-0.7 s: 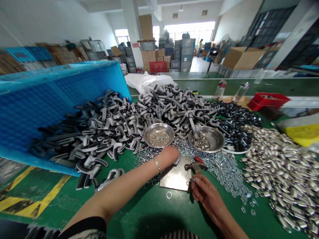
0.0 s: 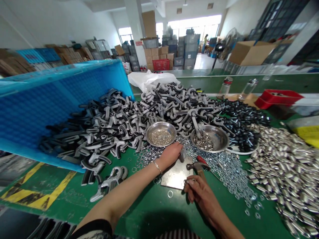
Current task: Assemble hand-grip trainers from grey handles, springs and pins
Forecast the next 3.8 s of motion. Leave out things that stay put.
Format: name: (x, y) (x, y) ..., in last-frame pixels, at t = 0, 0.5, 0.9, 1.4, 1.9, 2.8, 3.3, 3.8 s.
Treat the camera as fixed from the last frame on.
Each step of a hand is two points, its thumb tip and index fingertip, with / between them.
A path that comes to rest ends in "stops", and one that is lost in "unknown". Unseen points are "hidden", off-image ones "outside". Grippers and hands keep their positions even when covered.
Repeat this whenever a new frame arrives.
grey and black grip handle: (182, 155) (164, 177) (158, 179) (167, 185) (167, 179) (150, 185) (158, 183) (164, 180)
metal spring with black adjuster: (186, 184) (174, 177) (171, 185) (178, 183) (174, 180) (171, 190) (171, 185) (173, 185)
left hand: (179, 152)/(181, 151) (174, 179)/(175, 177) (170, 181)/(169, 179) (174, 189)/(172, 182) (170, 183)/(167, 172) (153, 174)/(153, 180) (161, 176)/(165, 178) (167, 175)/(169, 177)
right hand: (192, 179)/(188, 180) (179, 172)/(178, 175) (175, 179)/(175, 184) (181, 177)/(181, 179) (177, 178)/(178, 176) (172, 196)/(171, 195) (176, 180)/(174, 180) (173, 188)/(173, 184)

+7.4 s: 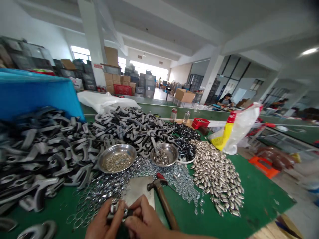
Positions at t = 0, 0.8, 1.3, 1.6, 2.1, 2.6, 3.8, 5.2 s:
grey and black grip handle: hidden (113, 226) (117, 227) (116, 224) (114, 228) (110, 235) (119, 222) (130, 207)
metal spring with black adjuster: (128, 214) (125, 220) (123, 229) (126, 223) (124, 228) (124, 226) (128, 221) (139, 210)
right hand: (128, 217)/(130, 208) (129, 224)/(128, 226) (124, 227)/outside (126, 227)/(126, 235) (126, 222)/outside (130, 227)/(126, 217) (128, 222)/outside (138, 216)/(141, 223)

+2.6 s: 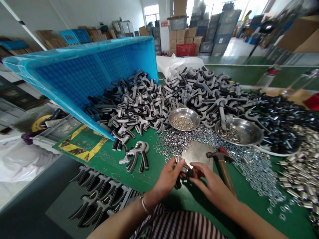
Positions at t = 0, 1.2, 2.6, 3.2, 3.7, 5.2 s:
grey and black grip handle: (180, 171) (188, 168) (195, 163) (203, 164) (209, 152) (199, 156)
metal spring with black adjuster: (189, 173) (194, 171) (202, 169) (208, 171) hidden hidden
left hand: (185, 160)/(186, 166) (192, 165)/(193, 166) (197, 161)/(198, 162) (206, 163)/(206, 165) (211, 151)/(209, 148) (199, 147)/(197, 149)
right hand: (194, 176)/(191, 168) (195, 172)/(193, 183) (203, 173)/(202, 179) (209, 173)/(205, 182) (231, 184)/(229, 176) (230, 173)/(229, 180)

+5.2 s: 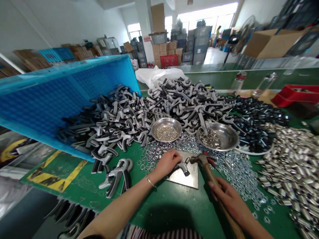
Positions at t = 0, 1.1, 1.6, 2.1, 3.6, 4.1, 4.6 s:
grey and black grip handle: (182, 167) (188, 176) (188, 174) (188, 172) (189, 211) (183, 175) (183, 173)
wooden-handled claw hammer: (210, 177) (208, 162) (214, 168) stops
grey hooked grip handle: hidden hidden hidden hidden (187, 204) (177, 169) (174, 169)
left hand: (181, 157)/(180, 160) (192, 183)/(180, 157) (170, 112)/(172, 111) (175, 103)/(178, 100) unknown
right hand: (211, 182)/(212, 189) (203, 167)/(200, 157) unknown

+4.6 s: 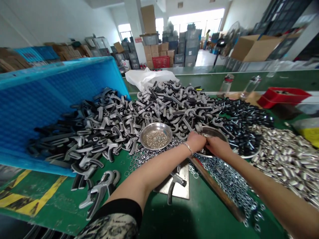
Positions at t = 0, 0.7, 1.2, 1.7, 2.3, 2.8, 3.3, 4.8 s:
grey and black grip handle: (174, 183) (174, 183) (175, 183) (175, 186) (178, 182) (178, 184) (177, 182) (168, 181)
wooden-handled claw hammer: (210, 182) (210, 182) (210, 182) (210, 182) (210, 182) (198, 164) (198, 177) hidden
grey hooked grip handle: (162, 184) (162, 184) (169, 167) (172, 168) (165, 166) (171, 172) (170, 173) (176, 185)
small metal pin: hidden hidden (188, 173) (178, 168) (177, 169) hidden hidden hidden
right hand: (207, 145)/(206, 144) (207, 142)/(206, 143) (188, 181)/(189, 177) (179, 164)/(182, 166) (178, 168)/(181, 170) (196, 172)/(198, 172) (192, 186)/(192, 191) (185, 163)/(186, 164)

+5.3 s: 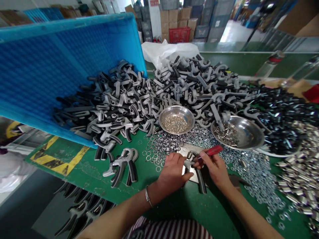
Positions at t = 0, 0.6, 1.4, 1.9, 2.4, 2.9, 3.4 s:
grey and black grip handle: (186, 167) (187, 167) (187, 167) (187, 165) (186, 172) (186, 172) (186, 174)
red-handled screwdriver: (212, 151) (205, 138) (199, 154) (221, 145) hidden hidden hidden
left hand: (193, 175)/(188, 161) (193, 175)/(187, 161) (193, 173)/(187, 162) (194, 175)/(187, 159) (171, 124)/(170, 125) (179, 130)/(180, 130) (192, 164)/(191, 163)
right hand: (201, 153)/(201, 155) (203, 141)/(198, 148) (196, 157)/(197, 162) (214, 154)/(218, 158) (180, 127)/(181, 126) (177, 128)/(178, 125) (180, 123)/(180, 121)

